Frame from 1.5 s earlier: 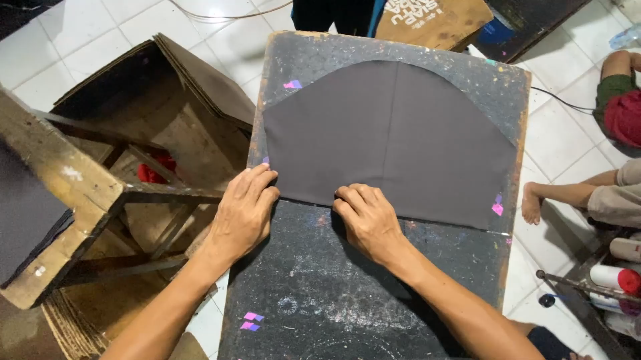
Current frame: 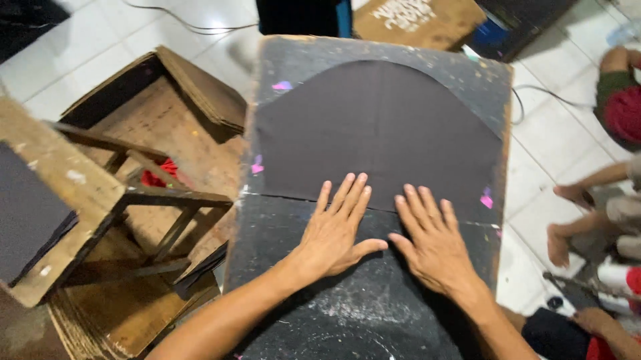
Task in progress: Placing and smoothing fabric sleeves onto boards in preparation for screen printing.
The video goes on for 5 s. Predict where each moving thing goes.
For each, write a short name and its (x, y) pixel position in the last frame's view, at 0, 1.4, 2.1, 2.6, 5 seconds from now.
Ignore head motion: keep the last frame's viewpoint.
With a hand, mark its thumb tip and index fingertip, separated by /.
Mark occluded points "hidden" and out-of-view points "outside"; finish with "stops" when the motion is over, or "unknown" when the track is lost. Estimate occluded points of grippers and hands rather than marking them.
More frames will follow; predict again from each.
dark gray fabric sleeve: (28, 212) (28, 212) (28, 212) (28, 212) outside
left hand: (388, 248)/(369, 189) (313, 130)/(278, 92) (403, 184)/(381, 138) (331, 189)/(289, 148) unknown
right hand: (391, 236)/(397, 199) (348, 159)/(348, 115) (429, 178)/(446, 139) (333, 150)/(353, 109) (69, 195)/(25, 172)

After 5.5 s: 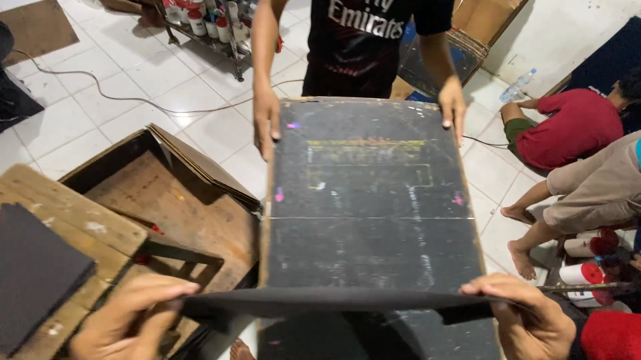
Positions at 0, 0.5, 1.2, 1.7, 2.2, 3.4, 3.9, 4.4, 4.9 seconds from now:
dark gray fabric sleeve: (330, 302) (403, 300) (402, 288) (386, 155) (370, 117) (372, 160) (372, 165) stops
left hand: (179, 292)/(186, 290) (393, 321)/(399, 320) (263, 278)/(268, 273) (293, 114)/(296, 108) (303, 132)/(301, 124) (296, 204)/(301, 194) (294, 210)/(300, 200) (288, 161)/(281, 149) (296, 154)/(287, 152)
right hand: (491, 299)/(484, 289) (422, 306)/(417, 301) (545, 280)/(534, 268) (497, 119)/(493, 118) (448, 137)/(453, 137) (453, 208)/(452, 201) (453, 212)/(452, 205) (459, 166)/(462, 156) (448, 160)/(461, 155)

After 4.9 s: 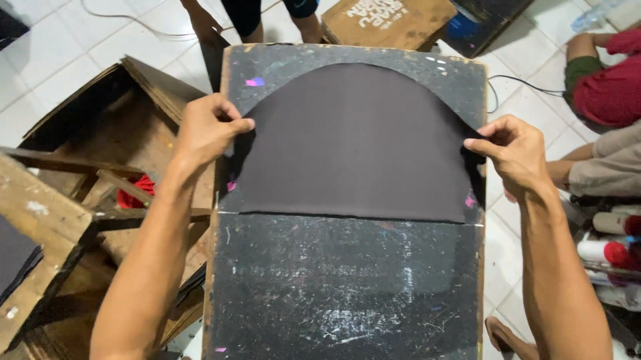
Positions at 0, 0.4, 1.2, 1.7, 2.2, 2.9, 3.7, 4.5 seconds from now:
dark gray fabric sleeve: (357, 146) (355, 145) (354, 143) (353, 144) (354, 145) (356, 148) (345, 139) (345, 139)
left hand: (252, 124)/(238, 123) (241, 127)/(231, 132) (235, 125)/(229, 118) (366, 227)/(361, 181) (260, 217)/(265, 199) (242, 209)/(243, 208) (364, 175)/(346, 123) (412, 215)/(383, 148)
right hand: (464, 141)/(483, 136) (475, 139)/(478, 138) (475, 140)/(478, 132) (369, 216)/(366, 177) (367, 232)/(361, 207) (293, 212)/(294, 214) (276, 304)/(264, 265) (418, 223)/(436, 165)

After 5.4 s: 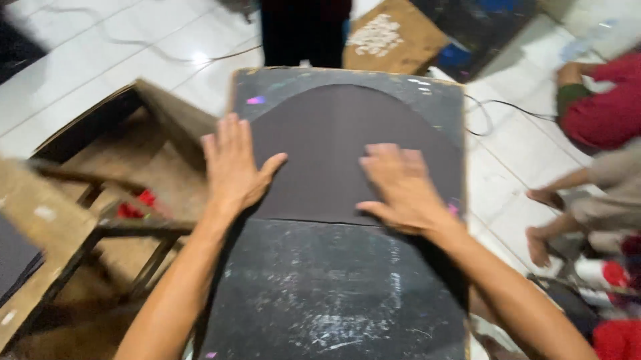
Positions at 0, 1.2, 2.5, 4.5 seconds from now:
dark gray fabric sleeve: (14, 255) (14, 255) outside outside
left hand: (283, 158)/(243, 123) (314, 180)/(289, 142) (15, 303)/(3, 292) outside
right hand: (361, 207)/(366, 160) (321, 141)/(325, 104) (175, 311)/(159, 268) (146, 325)/(126, 318)

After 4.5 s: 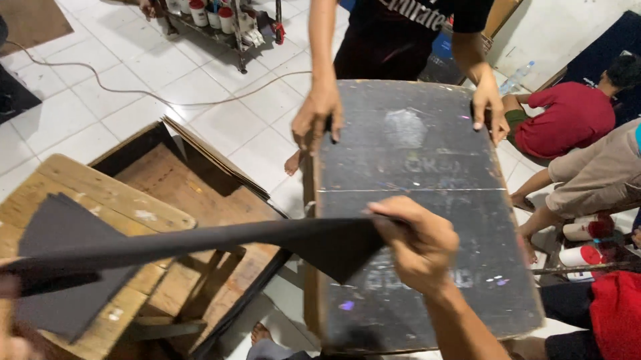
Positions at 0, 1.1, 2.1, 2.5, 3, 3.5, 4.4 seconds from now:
dark gray fabric sleeve: (200, 243) (502, 184) (410, 105) (413, 111) (419, 124) (420, 131) (418, 135)
left hand: (40, 284)/(47, 256) (362, 159)/(362, 158) (335, 132)/(334, 120) (338, 151)/(338, 139) (338, 168)/(340, 157) (342, 180)/(344, 168) (333, 138)/(323, 126)
right hand: (376, 219)/(372, 209) (572, 155)/(571, 163) (462, 135)/(464, 128) (469, 153)/(469, 146) (479, 173)/(476, 167) (483, 180)/(480, 174) (493, 140)/(491, 133)

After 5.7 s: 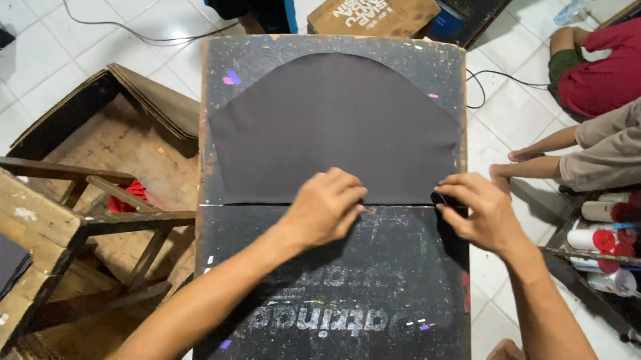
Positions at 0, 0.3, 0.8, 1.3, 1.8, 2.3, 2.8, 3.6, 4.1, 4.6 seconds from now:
left hand: (361, 207)/(363, 193) (378, 202)/(378, 204) (378, 200)/(379, 205) (380, 206)/(377, 209) (201, 180)/(207, 172) (140, 172)/(125, 150) (247, 155)/(216, 118) (339, 205)/(317, 145) (289, 168)/(243, 129) (289, 140)/(245, 103)
right hand: (439, 204)/(438, 191) (440, 199)/(435, 198) (445, 199)/(439, 200) (443, 208)/(438, 202) (377, 185)/(374, 170) (278, 200)/(263, 173) (414, 156)/(430, 121) (335, 214)/(318, 174) (383, 220)/(378, 175) (324, 152)/(317, 108)

